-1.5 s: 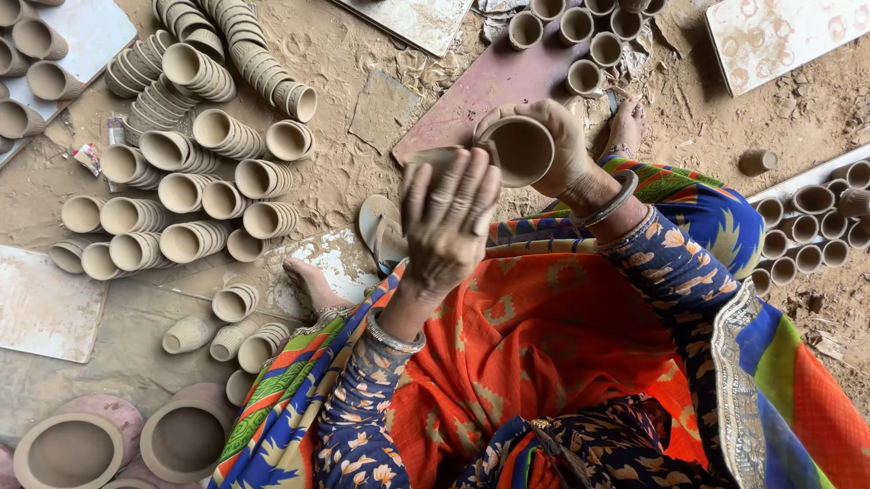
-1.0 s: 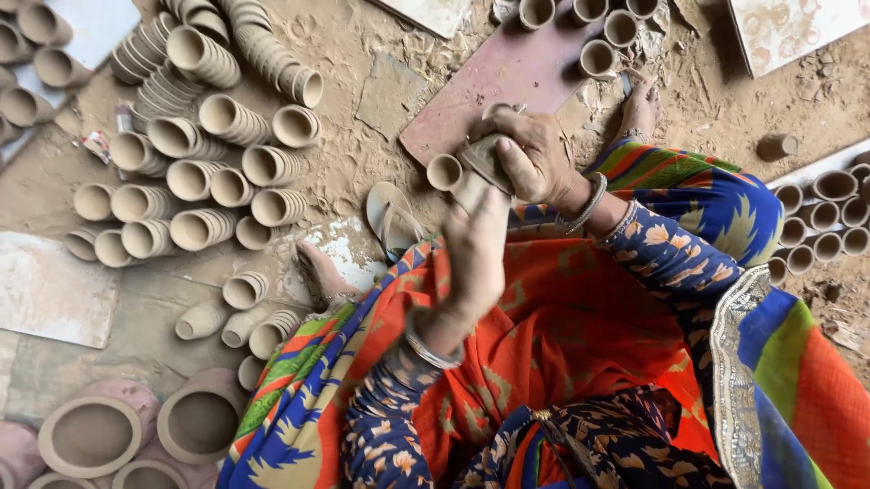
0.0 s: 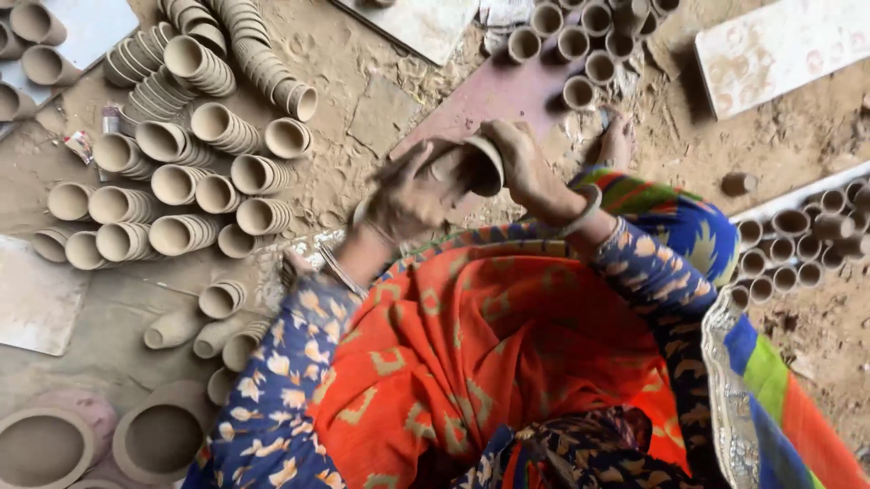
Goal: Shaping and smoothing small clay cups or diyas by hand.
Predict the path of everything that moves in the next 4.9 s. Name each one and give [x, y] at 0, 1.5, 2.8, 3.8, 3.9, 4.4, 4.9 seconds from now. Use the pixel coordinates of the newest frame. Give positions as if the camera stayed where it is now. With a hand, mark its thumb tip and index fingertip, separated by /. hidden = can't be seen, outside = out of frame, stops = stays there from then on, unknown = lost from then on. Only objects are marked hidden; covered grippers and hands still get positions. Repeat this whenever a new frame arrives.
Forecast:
small patterned clay cup: [477, 166] [482, 179] [471, 162] [519, 155] [524, 160] [506, 133] [460, 140]
flat clay-coloured smoothing pad: [438, 164] [480, 216] [449, 192] [375, 169] [390, 175] [424, 178] [424, 180]
left hand: [461, 200]/[478, 166] [501, 213]/[501, 179] [465, 185]/[475, 151] [370, 178]/[374, 148] [384, 179]/[389, 148] [415, 182]/[420, 149] [412, 177]/[419, 137]
right hand: [491, 137]/[474, 142] [498, 152]/[471, 162] [459, 155]/[451, 151] [507, 131]/[479, 155] [516, 113]/[490, 164] [526, 101]/[486, 112] [506, 131]/[463, 100]

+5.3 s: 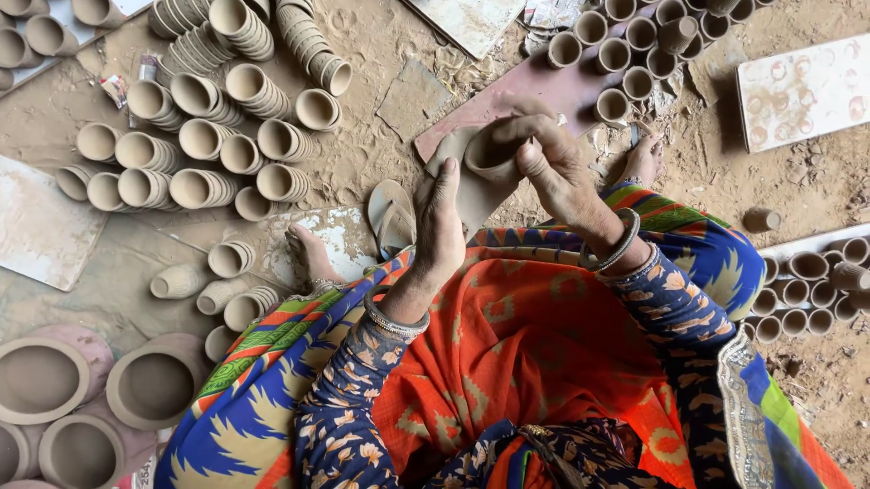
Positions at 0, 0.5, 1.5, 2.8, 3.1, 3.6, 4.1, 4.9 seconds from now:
small patterned clay cup: [495, 149] [494, 148] [511, 140] hidden hidden hidden hidden [516, 153]
flat clay-coloured smoothing pad: [466, 179] [448, 148] [484, 160] [490, 209] [511, 199] [481, 153] [540, 195] [469, 150]
left hand: [447, 160]/[467, 134] [452, 159]/[462, 114] [502, 165]/[490, 124] [525, 206]/[511, 149] [544, 204]/[522, 145] [508, 161]/[489, 105] [554, 182]/[521, 116] [442, 138]/[448, 67]
right hand: [522, 152]/[503, 138] [527, 158]/[501, 147] [504, 174]/[511, 172] [511, 186]/[491, 179] [507, 185]/[501, 197] [520, 164]/[515, 188] [550, 149]/[543, 161] [568, 103]/[525, 113]

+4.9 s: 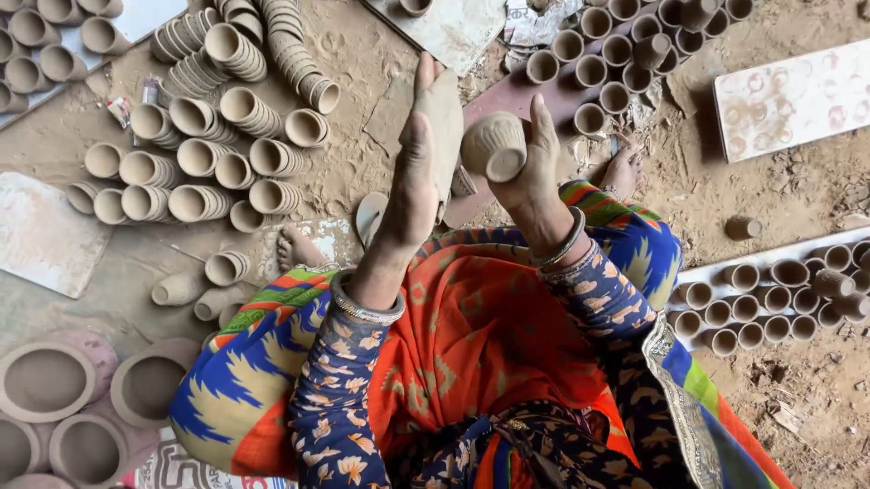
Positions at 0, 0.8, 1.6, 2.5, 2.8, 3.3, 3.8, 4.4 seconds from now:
small patterned clay cup: [495, 147] [519, 124] [523, 124] [524, 119] [508, 129] [507, 136] [501, 129] [494, 124]
flat clay-coloured smoothing pad: [439, 136] [491, 157] [485, 155] [489, 171] [479, 154] [443, 131] [452, 142] [444, 132]
left hand: [409, 121]/[421, 58] [523, 163]/[509, 133] [522, 163]/[509, 132] [512, 166]/[508, 125] [504, 152]/[497, 108] [437, 128]/[456, 98] [451, 137]/[461, 92] [447, 143]/[449, 91]
right hand: [543, 99]/[503, 108] [560, 101]/[535, 112] [561, 103]/[541, 113] [568, 107]/[541, 108] [538, 124]/[514, 127] [556, 113]/[528, 112] [531, 127]/[499, 101] [520, 136]/[500, 111]

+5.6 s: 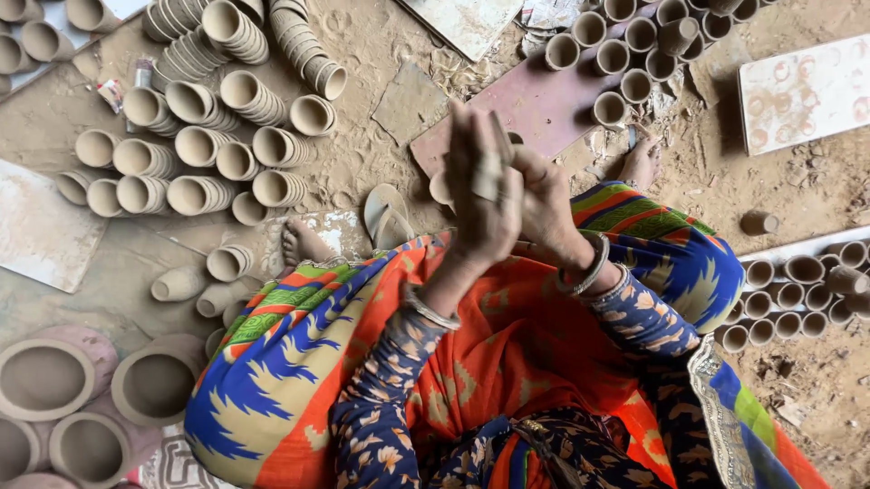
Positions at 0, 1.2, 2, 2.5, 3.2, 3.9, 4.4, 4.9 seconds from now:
small patterned clay cup: [502, 144] [502, 146] [487, 173] [480, 185] [477, 173] [491, 152] hidden hidden
flat clay-coloured smoothing pad: [484, 173] [439, 140] [478, 158] [426, 140] [413, 140] [446, 155] [476, 172] [477, 164]
left hand: [491, 154]/[456, 98] [415, 129]/[437, 73] [500, 149]/[487, 95] [432, 112]/[427, 68] [381, 113]/[390, 65] [435, 128]/[461, 78] [486, 155]/[485, 94] [500, 152]/[490, 98]
right hand: [493, 176]/[490, 164] [532, 163]/[506, 133] [501, 172]/[490, 165] [488, 197]/[500, 218] [514, 160]/[482, 152] [519, 163]/[493, 131] [508, 181]/[494, 168] [479, 207]/[487, 196]

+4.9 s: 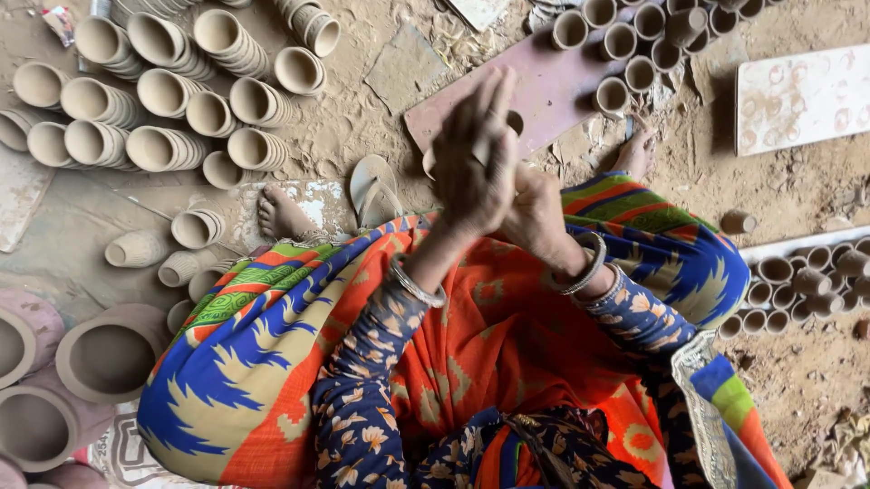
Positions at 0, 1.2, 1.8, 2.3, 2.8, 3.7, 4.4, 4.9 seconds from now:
small patterned clay cup: hidden [477, 166] [478, 169] [480, 170] [495, 156] [487, 157] [496, 143] [497, 150]
flat clay-coloured smoothing pad: [483, 147] [395, 126] [481, 165] hidden hidden [425, 120] [455, 145] [459, 145]
left hand: [509, 135]/[502, 75] [353, 92]/[365, 39] [519, 156]/[515, 97] [441, 109]/[456, 53] [461, 133]/[455, 76] [398, 88]/[400, 28] [427, 115]/[469, 53] [445, 121]/[487, 64]
right hand: [477, 192]/[486, 181] [503, 190]/[487, 165] [502, 185]/[491, 177] [485, 190]/[482, 197] [495, 171]/[487, 171] [521, 155]/[486, 133] [505, 179]/[495, 140] [502, 188]/[495, 159]

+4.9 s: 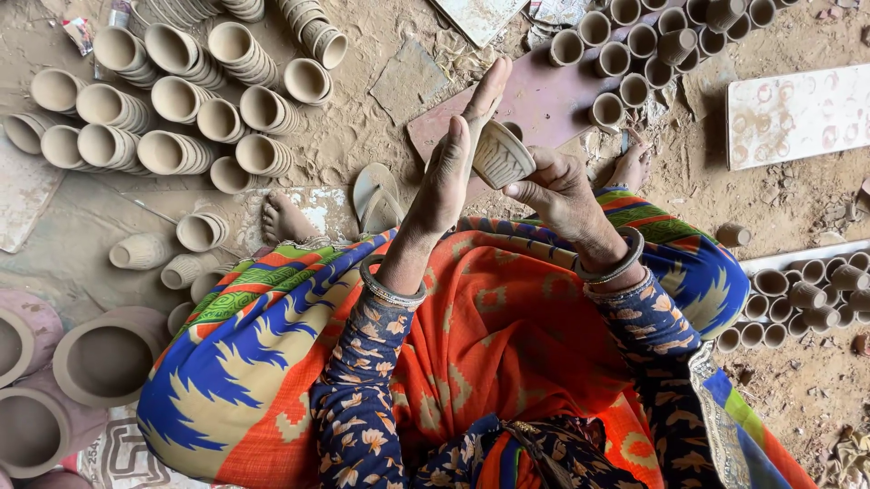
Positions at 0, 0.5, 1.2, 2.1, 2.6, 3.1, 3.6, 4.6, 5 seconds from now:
small patterned clay cup: [502, 155] [495, 174] [486, 172] [502, 152] [520, 129] [551, 114] [539, 122] [538, 126] [531, 133]
flat clay-coloured smoothing pad: [466, 147] hidden hidden [464, 140] [444, 139] [487, 142] [482, 138] [476, 142] [428, 132]
left hand: [454, 122]/[495, 70] [457, 123]/[456, 67] [435, 91]/[429, 42] [443, 112]/[486, 59] [461, 123]/[473, 68] [546, 164]/[541, 128] [529, 162]/[532, 121] [530, 159]/[530, 125] [456, 118]/[462, 91]
right hand: [506, 192]/[500, 164] [495, 206]/[487, 189] [493, 198]/[481, 180] [507, 194]/[495, 145] [554, 153]/[524, 108] [571, 131]/[562, 103] [554, 132]/[544, 119] [554, 132]/[543, 114] [576, 145]/[536, 105]

